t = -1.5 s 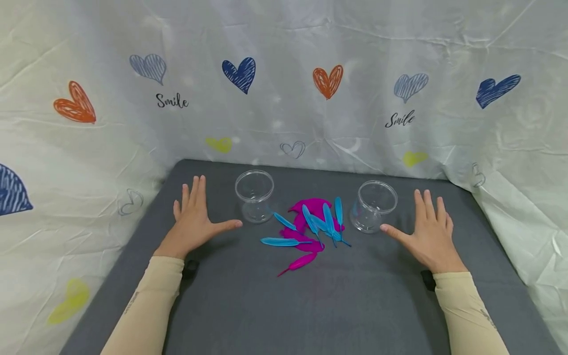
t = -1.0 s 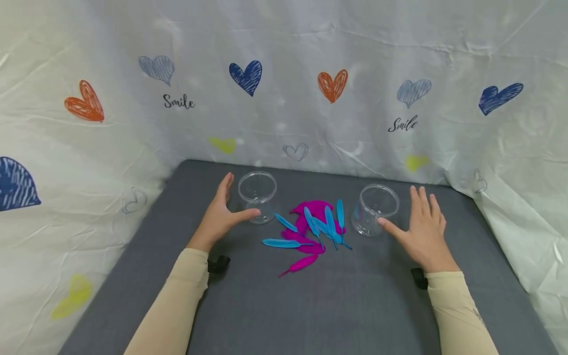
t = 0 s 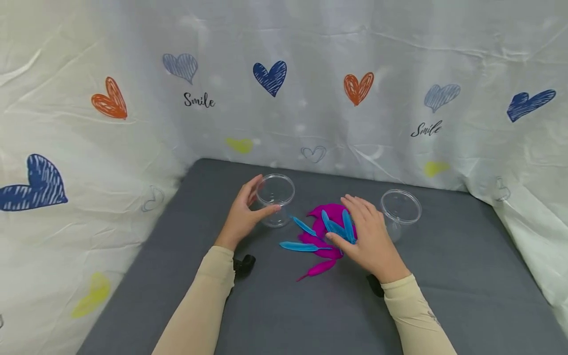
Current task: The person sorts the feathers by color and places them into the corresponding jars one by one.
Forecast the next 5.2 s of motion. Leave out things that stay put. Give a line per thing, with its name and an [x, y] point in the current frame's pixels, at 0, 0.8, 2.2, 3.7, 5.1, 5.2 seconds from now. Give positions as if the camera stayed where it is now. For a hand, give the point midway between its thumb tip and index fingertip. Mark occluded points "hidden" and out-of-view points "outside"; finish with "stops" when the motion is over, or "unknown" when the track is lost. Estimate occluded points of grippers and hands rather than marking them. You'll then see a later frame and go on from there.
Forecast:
blue feather: [300, 247] [300, 247] [302, 251] [282, 196] [275, 209] [275, 209]
right hand: [316, 216] [309, 242] [314, 245] [291, 193] [283, 200] [287, 203]

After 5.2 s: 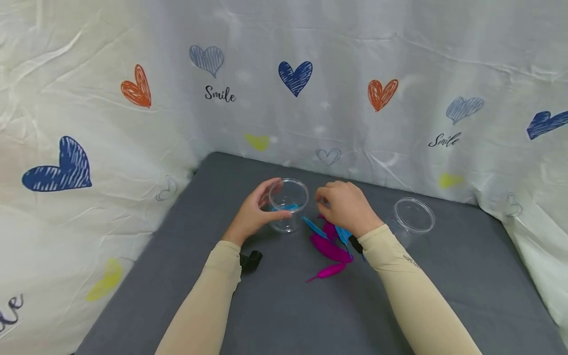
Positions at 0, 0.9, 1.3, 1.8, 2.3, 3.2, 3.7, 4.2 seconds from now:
blue feather: [315, 228] [315, 228] [315, 228] [316, 228] [323, 222] [327, 188] [302, 186] [292, 193]
right hand: [303, 203] [319, 238] [319, 241] [317, 242] [325, 236] [332, 201] [314, 193] [302, 197]

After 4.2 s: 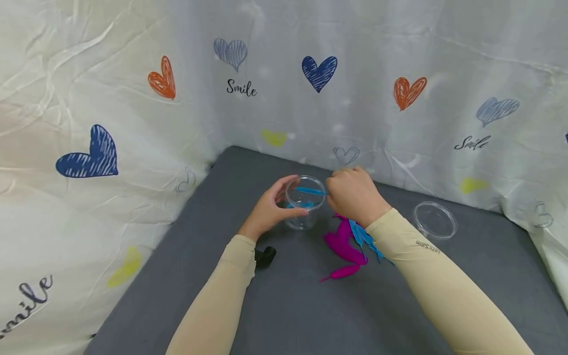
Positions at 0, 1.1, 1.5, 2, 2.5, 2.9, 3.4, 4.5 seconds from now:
blue feather: [311, 191] [301, 195] [301, 204] hidden hidden hidden hidden hidden
right hand: [320, 195] [302, 192] [303, 190] [314, 188] [338, 208] [347, 235] [353, 251] [354, 254]

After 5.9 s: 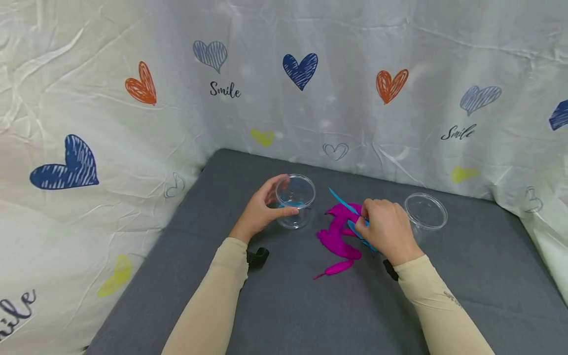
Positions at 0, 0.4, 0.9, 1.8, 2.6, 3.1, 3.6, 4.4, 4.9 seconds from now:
blue feather: [343, 202] [326, 189] [307, 187] [292, 197] [292, 203] hidden hidden hidden hidden
right hand: [350, 219] [338, 200] [320, 191] [289, 188] [284, 189] [301, 188] [338, 219] [356, 250] [356, 251]

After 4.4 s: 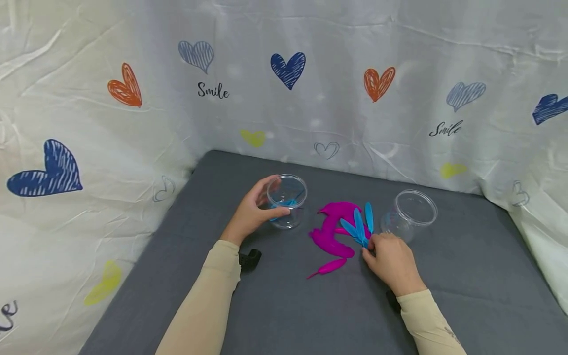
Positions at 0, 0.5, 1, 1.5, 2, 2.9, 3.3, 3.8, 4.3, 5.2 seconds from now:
blue feather: [359, 223] [359, 223] [356, 224] [353, 225] [348, 221] [322, 191] [303, 188] [289, 190] [283, 191] [286, 202]
right hand: [349, 248] [348, 250] [352, 249] [352, 250] [351, 243] [338, 209] [319, 197] [302, 189] [286, 185] [295, 185]

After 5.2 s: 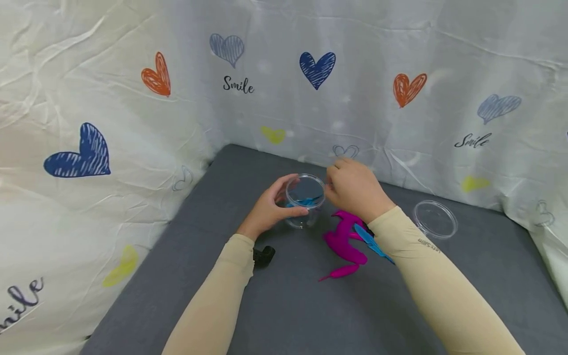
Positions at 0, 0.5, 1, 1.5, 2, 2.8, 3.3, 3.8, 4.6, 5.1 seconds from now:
pair of blue feathers: [367, 238] [367, 238] [367, 238] [367, 238] [391, 232] [390, 232] [389, 231] [387, 232] [392, 222] [391, 221]
right hand: [314, 186] [348, 206] [367, 237] [375, 249] [372, 250] [375, 254] [376, 253] [374, 251] [377, 248] [375, 239]

